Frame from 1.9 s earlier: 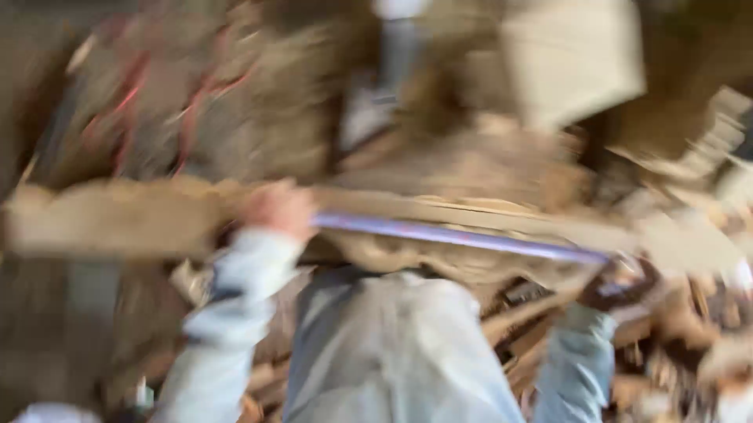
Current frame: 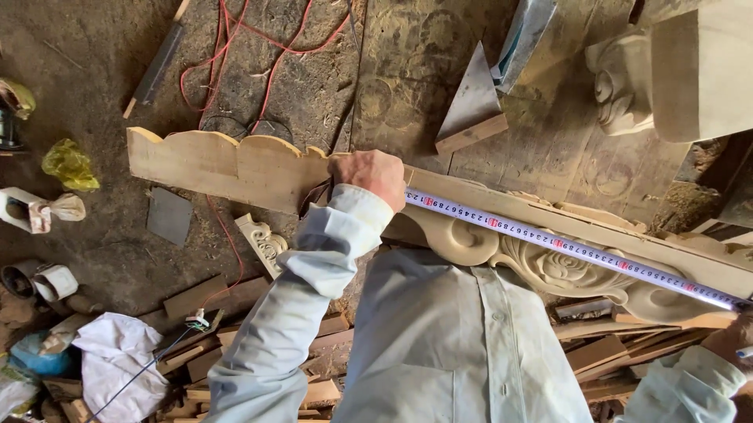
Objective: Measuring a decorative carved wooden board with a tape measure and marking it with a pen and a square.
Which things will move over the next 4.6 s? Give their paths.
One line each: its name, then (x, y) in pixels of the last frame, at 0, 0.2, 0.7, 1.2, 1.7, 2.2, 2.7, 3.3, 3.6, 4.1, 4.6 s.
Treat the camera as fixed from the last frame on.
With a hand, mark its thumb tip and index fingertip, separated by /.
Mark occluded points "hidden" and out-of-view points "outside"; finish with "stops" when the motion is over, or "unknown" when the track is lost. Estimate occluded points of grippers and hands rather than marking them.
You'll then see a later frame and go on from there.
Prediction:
tape measure with blue and black case: (414, 197) (416, 199) (417, 196) (414, 197) (414, 199) (403, 194) (398, 191) (402, 190) (409, 193) stops
white and blue pen: (744, 351) (745, 345) (487, 217) (472, 215) (470, 212) (449, 230) (450, 229) stops
left hand: (390, 182)/(387, 190) (383, 188)/(384, 191) (385, 177)/(386, 187) (382, 185)/(387, 195) (385, 186)/(387, 196) (380, 180)/(380, 188) (373, 174)/(371, 186) (379, 171)/(377, 183) (385, 173)/(383, 183) stops
right hand: outside/(738, 326) outside/(751, 322) (442, 207)/(441, 193) (425, 195)/(426, 192) (431, 193)/(427, 190) (440, 219)/(433, 215) (439, 218)/(432, 213) stops

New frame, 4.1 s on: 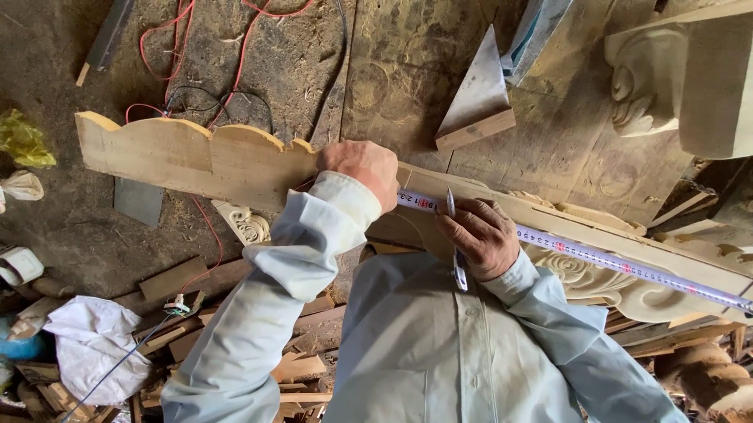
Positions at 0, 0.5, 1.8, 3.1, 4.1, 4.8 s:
tape measure with blue and black case: (407, 199) (407, 199) (417, 232) (740, 306) (714, 299) (712, 298)
white and blue pen: (455, 240) (456, 238) (519, 267) outside outside outside
left hand: (383, 177)/(379, 186) (382, 179)/(377, 188) (396, 210)/(369, 213) (685, 307)/(691, 294) stops
right hand: (445, 228)/(437, 221) (446, 227)/(436, 220) (517, 270)/(510, 255) outside outside outside

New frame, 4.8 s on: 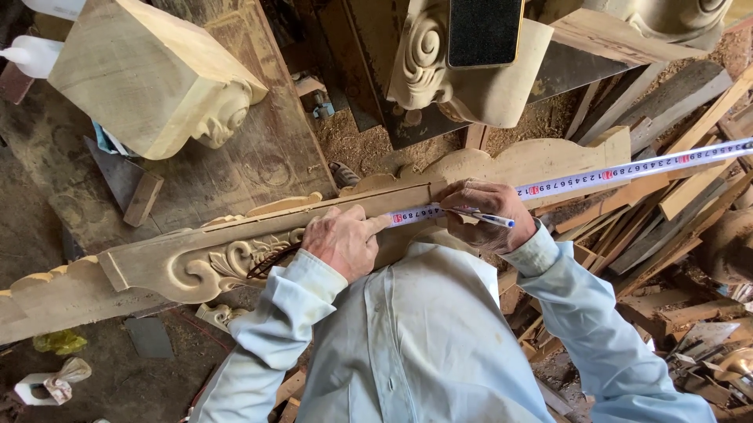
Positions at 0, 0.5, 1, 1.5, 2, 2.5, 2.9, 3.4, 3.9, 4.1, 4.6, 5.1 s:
tape measure with blue and black case: (398, 219) (399, 219) (399, 218) (398, 218) (399, 219) (402, 220) (399, 222) (222, 285) (97, 275) (90, 276) (105, 272) (109, 269)
white and blue pen: (482, 217) (481, 219) (482, 216) (483, 216) (484, 218) (527, 207) (509, 199) (325, 260) (161, 271) (142, 276) (97, 278) (114, 271)
left hand: (370, 240)/(388, 224) (370, 239)/(388, 224) (369, 239)/(389, 225) (368, 239)/(388, 224) (369, 239)/(389, 224) (370, 239)/(392, 223) (370, 237)/(391, 223) (192, 302)/(218, 291) (77, 283)/(108, 270) (77, 282)/(108, 268) (72, 283)/(104, 269) (80, 283)/(109, 268)
right hand: (444, 213)/(439, 208) (444, 214)/(436, 208) (445, 212)/(438, 208) (442, 213)/(437, 207) (442, 211)/(438, 207) (503, 192)/(496, 177) (492, 190)/(487, 175) (308, 271)/(303, 252) (153, 270)/(155, 271) (135, 276)/(127, 271) (67, 271)/(67, 266) (93, 274)/(95, 268)

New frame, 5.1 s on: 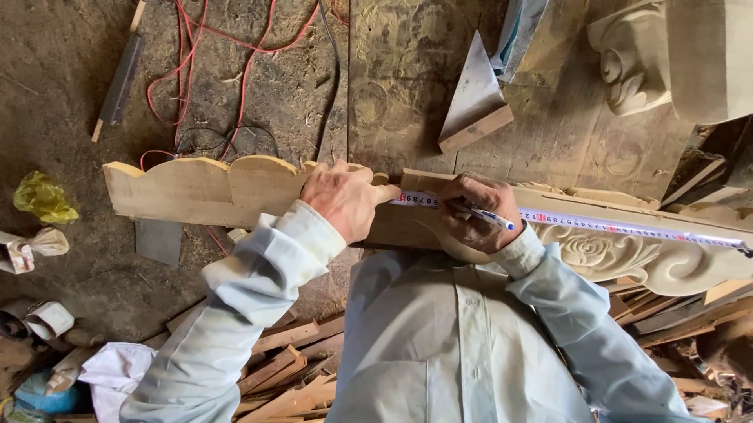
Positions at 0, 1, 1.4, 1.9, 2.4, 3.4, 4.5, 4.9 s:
tape measure with blue and black case: (405, 197) (405, 196) (405, 197) (403, 198) (406, 200) (504, 219) (492, 207) (520, 213)
white and blue pen: (485, 215) (490, 214) (489, 214) (486, 215) (551, 216) outside outside outside
left hand: (368, 201)/(395, 194) (368, 204)/(393, 196) (368, 203)/(395, 195) (367, 204)/(395, 194) (370, 200)/(402, 198) (365, 206)/(389, 208) (350, 219)/(366, 211) (386, 232)/(387, 215)
right hand: (441, 206)/(441, 199) (442, 207)/(443, 201) (440, 207)/(442, 200) (439, 207)/(440, 200) (536, 206)/(514, 181) outside outside outside

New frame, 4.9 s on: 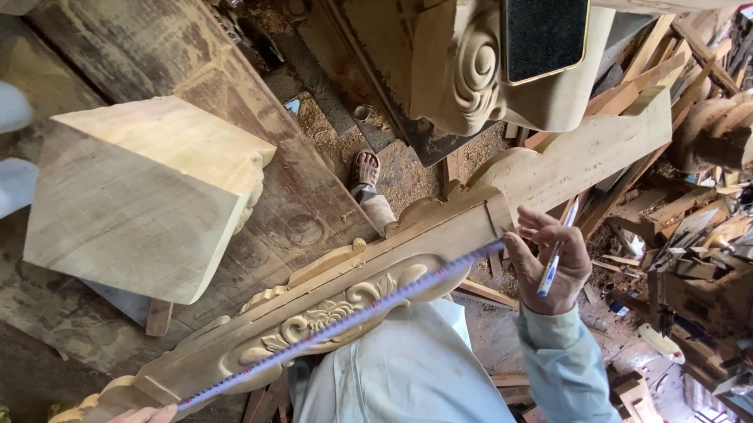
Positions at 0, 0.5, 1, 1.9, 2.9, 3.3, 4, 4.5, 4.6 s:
tape measure with blue and black case: (186, 403) (232, 364) (243, 361) (241, 360) (247, 351) (205, 344) (214, 344) (247, 358) (246, 376)
white and blue pen: (558, 248) (552, 213) (558, 203) (549, 205) hidden hidden hidden hidden hidden
left hand: (175, 416)/(177, 393) (186, 389)/(216, 364) (202, 385)/(226, 360) (207, 383)/(231, 357) (189, 406)/(207, 384) (149, 379)/(156, 383) (142, 390)/(146, 391) outside outside
right hand: (506, 235)/(529, 237) (507, 224)/(532, 209) (507, 218)/(542, 207) (502, 219)/(534, 214) unknown

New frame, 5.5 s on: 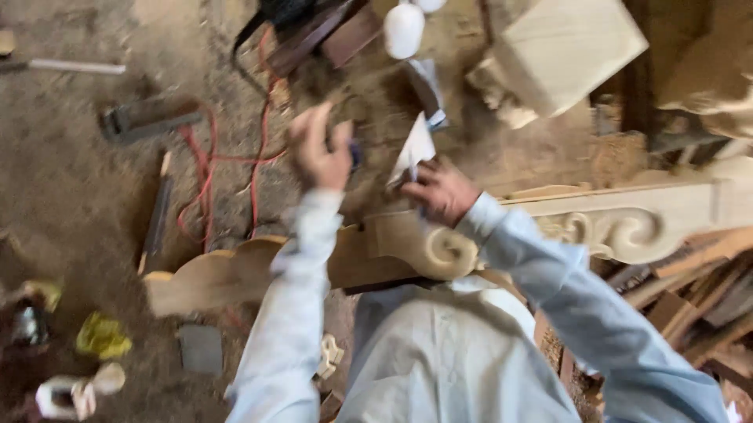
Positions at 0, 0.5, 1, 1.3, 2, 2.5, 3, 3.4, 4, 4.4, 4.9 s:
tape measure with blue and black case: (352, 154) (334, 161) stops
white and blue pen: (416, 194) (510, 261) outside outside outside outside outside outside outside outside outside
triangular metal square with wooden stock: (414, 159) (493, 223) (750, 246) (742, 215) (692, 208) (711, 207) stops
left hand: (352, 128)/(334, 110) (467, 242)/(472, 231) outside (711, 201)/(718, 189) (697, 194)/(709, 171) (721, 195)/(728, 171) (724, 195)/(729, 171) (723, 194)/(729, 170) (726, 194)/(734, 170) (725, 195)/(732, 170) (721, 194)/(727, 171)
right hand: (409, 204)/(405, 197) (491, 261)/(495, 259) outside outside outside outside outside outside outside outside outside

